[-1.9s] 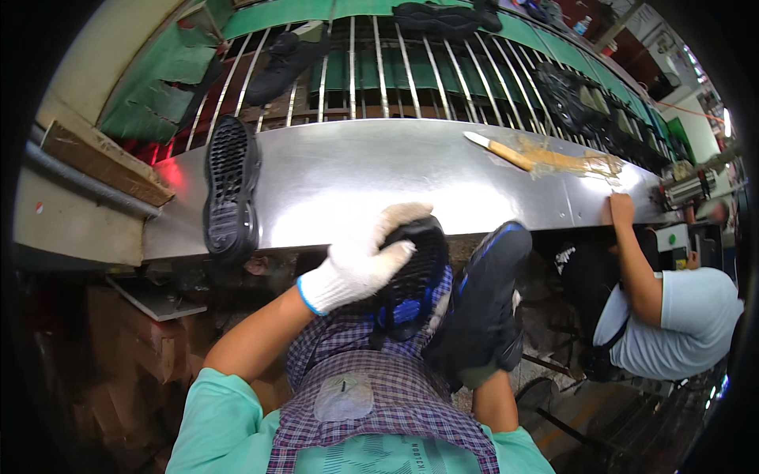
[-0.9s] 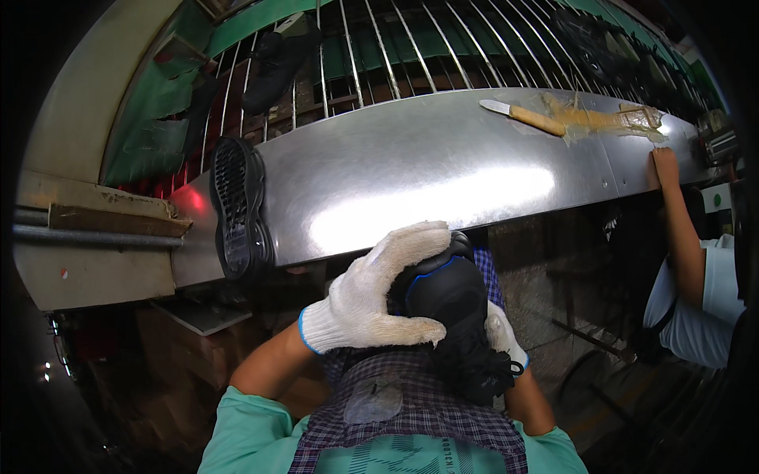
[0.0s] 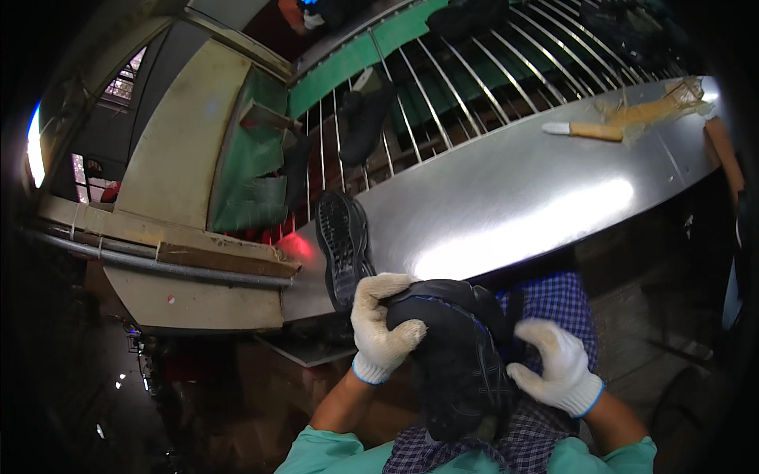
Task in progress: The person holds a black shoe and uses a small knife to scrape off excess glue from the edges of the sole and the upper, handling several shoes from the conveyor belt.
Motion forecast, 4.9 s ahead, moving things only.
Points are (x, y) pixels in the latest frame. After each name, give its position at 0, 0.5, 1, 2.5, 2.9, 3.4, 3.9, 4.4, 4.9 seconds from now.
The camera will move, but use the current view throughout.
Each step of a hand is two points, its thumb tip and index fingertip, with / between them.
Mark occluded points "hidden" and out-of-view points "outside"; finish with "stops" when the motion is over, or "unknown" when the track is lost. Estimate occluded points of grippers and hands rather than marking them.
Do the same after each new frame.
black shoe upper on a last: (457, 361) (469, 375) (474, 356) (516, 357) (552, 360) (506, 367) (531, 362) (525, 378) (541, 370)
black sole with blue accents: (463, 296) (447, 298) (471, 288) (503, 277) (535, 310) (490, 328) (519, 306) (501, 336) (527, 310)
left hand: (423, 331)/(399, 281) (440, 363)/(415, 284) (434, 322)/(437, 255) (483, 287)/(490, 226) (494, 379)/(491, 333) (509, 281)/(508, 249) (527, 317)/(510, 283) (511, 318)/(536, 273) (508, 360)/(532, 309)
right hand: (514, 364)/(521, 329) (459, 289)/(443, 273) (504, 321)/(501, 276) (500, 274)/(508, 264) (616, 259)/(591, 236) (525, 300)/(532, 229) (559, 295)/(544, 248) (552, 345)/(552, 263) (556, 314)/(565, 233)

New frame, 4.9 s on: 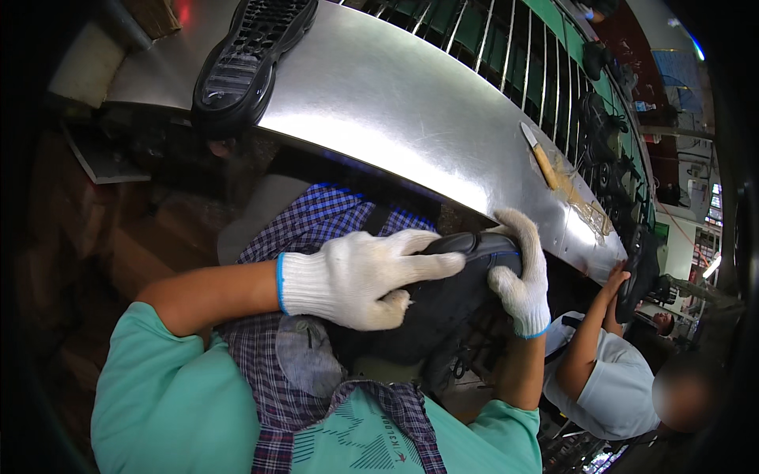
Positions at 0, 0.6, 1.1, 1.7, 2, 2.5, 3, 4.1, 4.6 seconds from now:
black shoe upper on a last: (429, 318) (428, 311) (426, 272) (346, 202) (356, 200) (373, 195) (375, 198) (364, 247) (439, 196)
black sole with blue accents: (439, 251) (460, 251) (462, 228) (368, 198) (356, 230) (333, 292) (364, 280) (368, 301) (497, 296)
left hand: (389, 290)/(453, 256) (479, 254)/(470, 226) (333, 149)/(347, 161) (370, 124)/(379, 129) (367, 124)/(364, 128) (363, 252)/(377, 197) (348, 300)/(360, 244) (331, 306)/(338, 248) (377, 253)/(440, 106)
right hand: (482, 278)/(499, 213) (532, 281)/(550, 195) (462, 354)/(615, 281) (339, 289)/(382, 225) (320, 239)/(353, 182) (320, 328)/(338, 321) (347, 324)/(378, 269) (386, 306)/(364, 213) (384, 223)/(389, 148)

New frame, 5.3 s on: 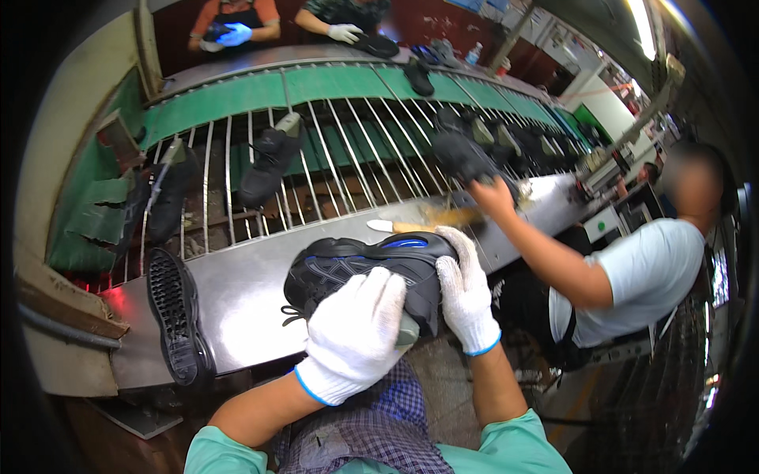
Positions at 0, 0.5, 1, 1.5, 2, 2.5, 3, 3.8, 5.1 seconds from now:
black shoe upper on a last: (362, 282) (346, 318) (340, 330) (351, 294) (350, 304) (364, 283) (370, 284) (343, 260) (302, 310)
black sole with blue accents: (370, 249) (364, 286) (368, 297) (351, 266) (340, 273) (349, 258) (359, 263) (297, 206) (288, 280)
small knife with yellow handle: (401, 226) (401, 226) (401, 226) (397, 224) (402, 299) (370, 286) (372, 305) (414, 306) (288, 356)
left hand: (404, 329)/(402, 277) (391, 384)/(405, 362) (377, 397)/(390, 385) (396, 350)/(409, 322) (337, 328)/(321, 266) (352, 309)/(334, 250) (350, 314)/(343, 251) (303, 241)/(270, 193) (288, 342)/(268, 279)
right hand: (435, 262)/(443, 230) (407, 335)/(419, 305) (387, 334)/(403, 335) (403, 236)/(399, 216) (411, 319)/(418, 293) (374, 304)/(388, 289) (370, 321)/(382, 312) (367, 311)/(392, 260) (285, 343)/(282, 355)

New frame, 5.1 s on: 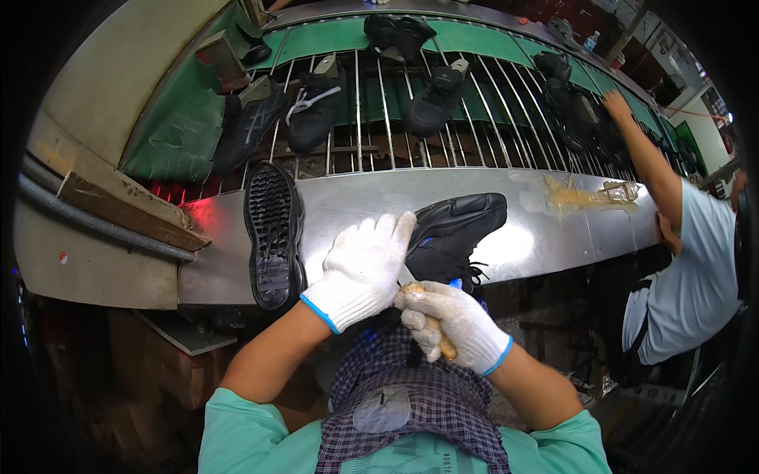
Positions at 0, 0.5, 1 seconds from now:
small knife with yellow handle: (417, 299) (436, 272) (448, 288)
right hand: (414, 285)/(404, 297) (425, 275)/(420, 279) (444, 293)/(438, 299)

